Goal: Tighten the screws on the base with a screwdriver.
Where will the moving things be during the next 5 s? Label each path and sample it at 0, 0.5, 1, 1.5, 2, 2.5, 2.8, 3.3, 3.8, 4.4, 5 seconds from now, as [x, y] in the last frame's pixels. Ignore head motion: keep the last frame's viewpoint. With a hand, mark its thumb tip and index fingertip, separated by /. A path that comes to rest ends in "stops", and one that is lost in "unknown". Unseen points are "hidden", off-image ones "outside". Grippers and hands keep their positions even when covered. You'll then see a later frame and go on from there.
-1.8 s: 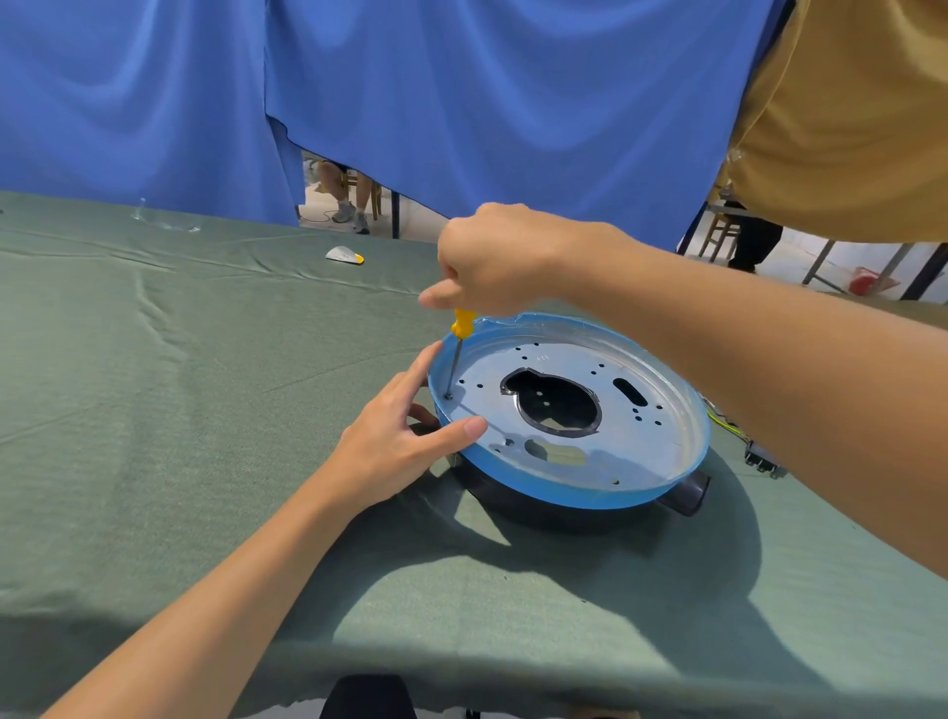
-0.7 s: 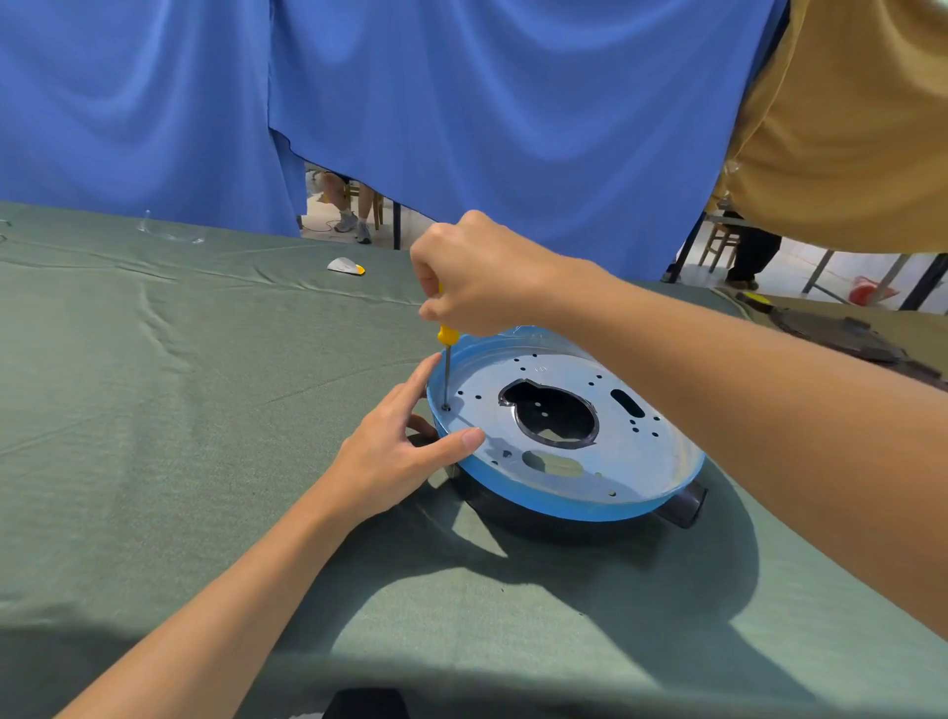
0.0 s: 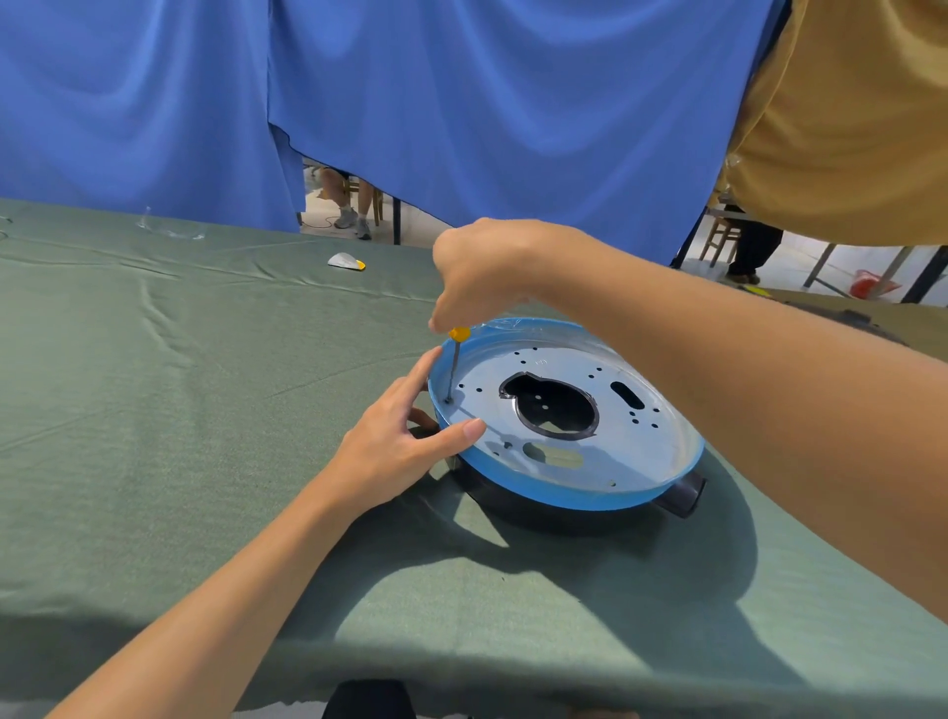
right hand: [456, 298]/[473, 297] [453, 303]/[461, 304] [456, 294]/[466, 297] [453, 297]/[454, 300] [460, 287]/[461, 288] [427, 283]/[448, 280] [437, 297]/[445, 299] [416, 301]/[471, 301] [482, 291]/[455, 329] [426, 295]/[470, 294] [408, 300]/[456, 296]

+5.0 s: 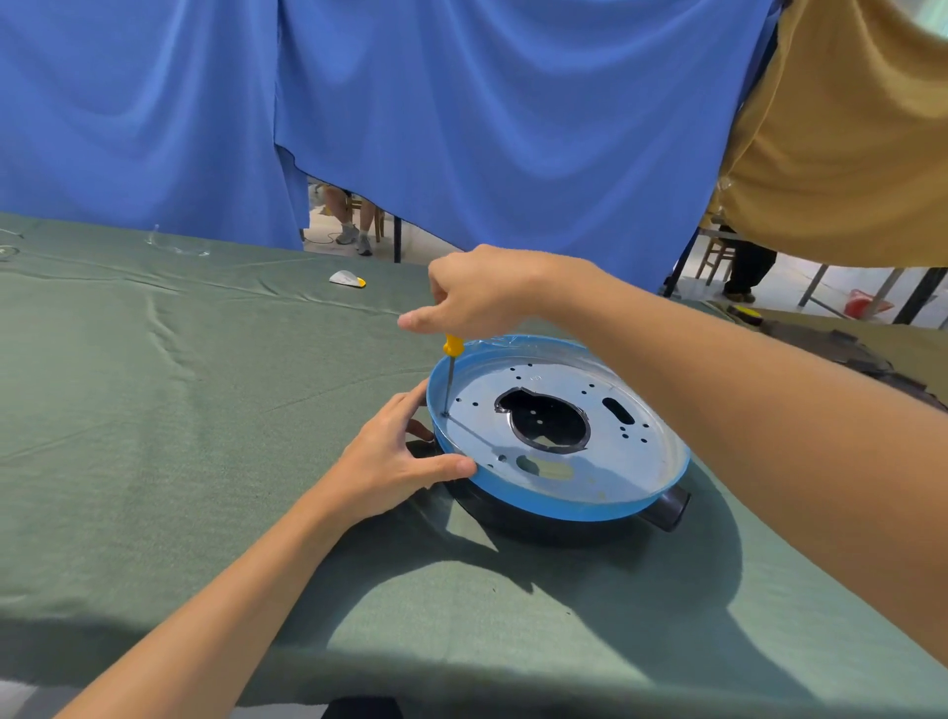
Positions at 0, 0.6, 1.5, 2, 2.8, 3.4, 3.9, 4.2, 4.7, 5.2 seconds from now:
left hand: [476, 456]/[455, 370] [429, 420]/[429, 443] [407, 387]/[427, 410] [425, 383]/[433, 442] [422, 382]/[421, 453] [423, 383]/[423, 454] [424, 383]/[419, 454] [423, 383]/[417, 455] [424, 381]/[415, 451] [429, 383]/[435, 433]
right hand: [406, 319]/[451, 316] [408, 319]/[451, 317] [444, 313]/[463, 327] [441, 327]/[437, 343] [441, 314]/[472, 331] [429, 310]/[470, 323] [429, 322]/[463, 319] [438, 315]/[457, 318] [438, 309]/[456, 318] [452, 311]/[441, 311]

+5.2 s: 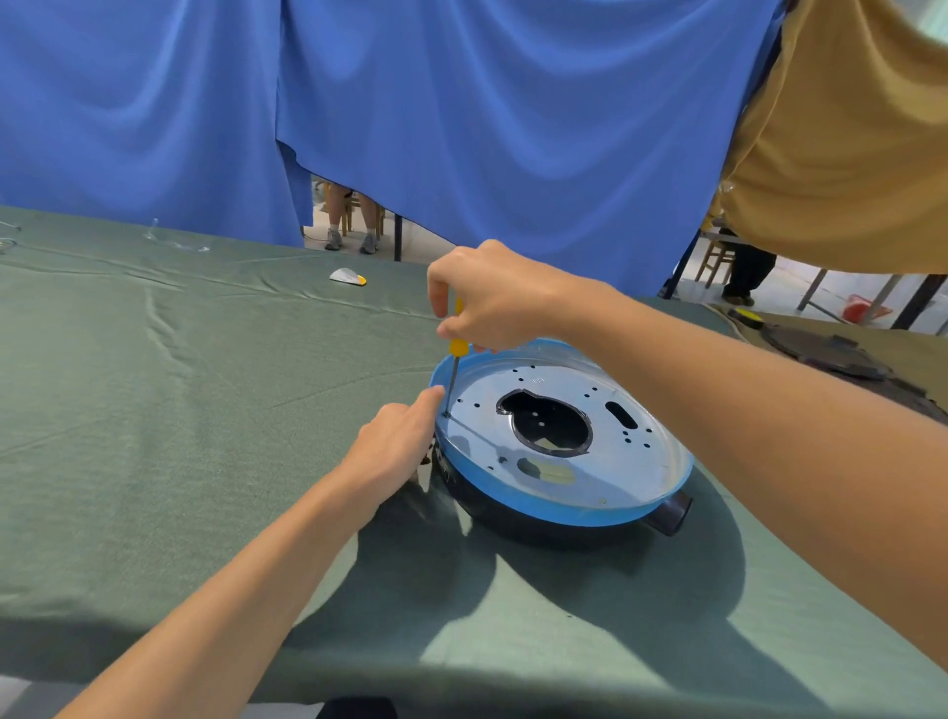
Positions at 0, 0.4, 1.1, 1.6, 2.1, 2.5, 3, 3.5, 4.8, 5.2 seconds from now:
left hand: [430, 383]/[436, 433] [455, 435]/[455, 430] [452, 440]/[452, 425] [451, 414]/[460, 408] [439, 420]/[449, 413] stops
right hand: [455, 311]/[444, 311] [437, 308]/[466, 316] [465, 332]/[455, 346] [466, 328]/[456, 338] [453, 329]/[475, 337] [456, 331]/[472, 336] [460, 317]/[489, 336] [448, 320]/[479, 328] [436, 309]/[475, 325] [433, 306]/[482, 320]

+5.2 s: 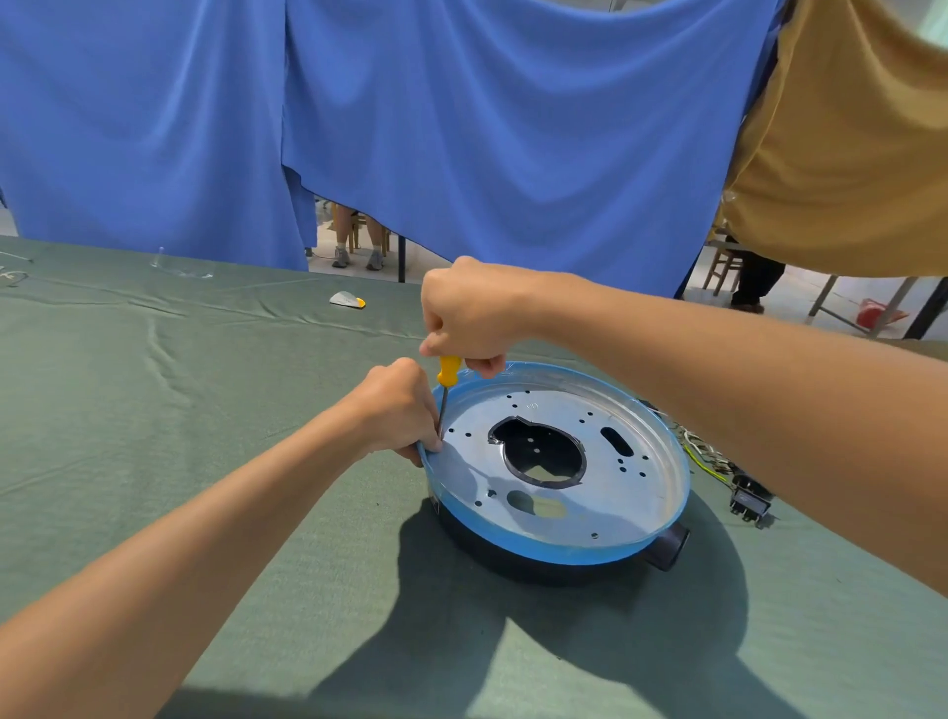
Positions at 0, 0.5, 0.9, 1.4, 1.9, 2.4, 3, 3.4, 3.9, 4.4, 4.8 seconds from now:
yellow-handled screwdriver: [447, 375] [478, 338] [480, 349] [474, 360] [472, 365] [465, 370] [456, 377] [456, 382] [440, 381] stops
left hand: [434, 447]/[436, 441] [433, 440]/[436, 436] [437, 445]/[442, 437] [439, 444]/[437, 436] [438, 444]/[434, 437] [430, 442]/[441, 439] [426, 433]/[449, 388] [418, 425]/[443, 376] [418, 425]/[434, 376] [423, 424]/[434, 378] [426, 421]/[435, 378]
right hand: [420, 338]/[468, 351] [462, 318]/[492, 314] [467, 320]/[489, 320] [456, 329]/[477, 329] [453, 331]/[475, 332] [447, 335]/[466, 336] [436, 345]/[456, 342] [409, 340]/[470, 345] [435, 345]/[439, 355] [429, 351]/[444, 352] [429, 356]/[452, 349]

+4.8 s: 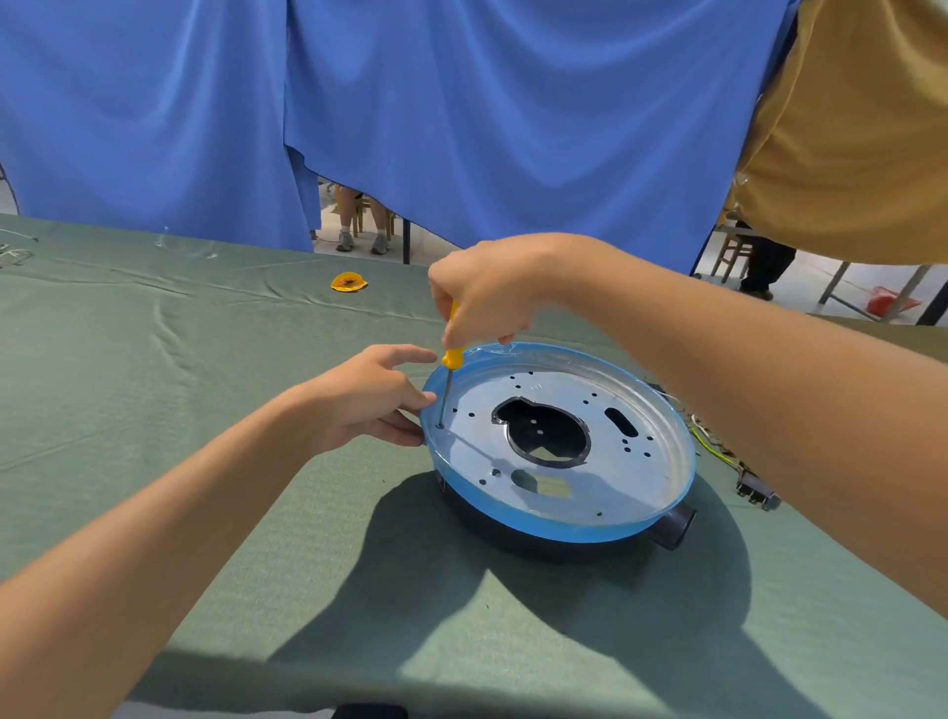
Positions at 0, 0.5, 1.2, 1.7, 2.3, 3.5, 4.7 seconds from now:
yellow-handled screwdriver: [452, 360] [461, 361] [457, 362] [454, 356] [453, 354] [456, 357] [563, 321]
left hand: [431, 400]/[441, 358] [430, 397]/[456, 380] [427, 415]/[446, 422] [441, 417]/[433, 414] [439, 418]/[435, 418] [438, 416]/[429, 407] [439, 416]/[436, 415]
right hand: [435, 334]/[459, 326] [444, 339]/[461, 334] [447, 332]/[457, 334] [419, 304]/[472, 319] [421, 304]/[473, 311] [426, 312]/[478, 321] [605, 292]/[607, 312]

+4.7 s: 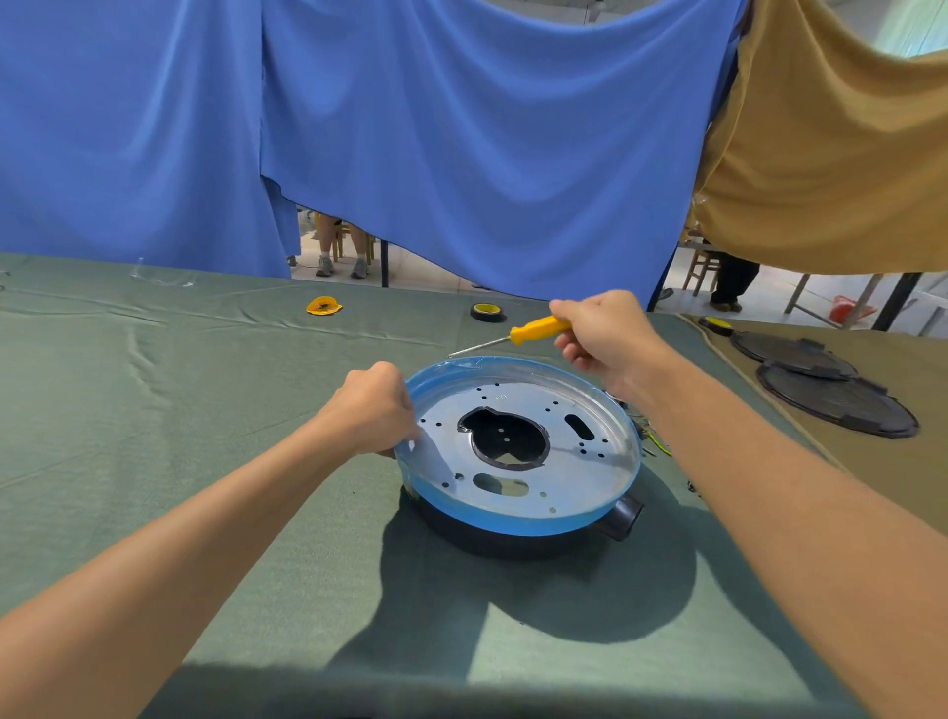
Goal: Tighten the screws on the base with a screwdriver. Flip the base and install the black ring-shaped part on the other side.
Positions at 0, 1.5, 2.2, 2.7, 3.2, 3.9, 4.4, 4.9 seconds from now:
yellow-handled screwdriver: [518, 335] [535, 364] [653, 465] hidden hidden hidden hidden hidden
round blue metal base with black plastic ring: [515, 449] [513, 450] [508, 447] [511, 447] [516, 443] [465, 342] [443, 398] [438, 445]
left hand: [407, 428]/[405, 428] [392, 419]/[397, 417] [412, 446]/[400, 440] [404, 443]/[405, 435] [409, 435]/[405, 421] [372, 313]/[366, 297] [435, 405]/[427, 382] [427, 477]/[439, 466]
right hand: [555, 307]/[558, 325] [584, 341]/[577, 356] [658, 466]/[671, 477] [617, 455]/[632, 463] [633, 471]/[623, 463] [565, 414]/[567, 399] [626, 342]/[603, 362] [465, 404]/[466, 423]

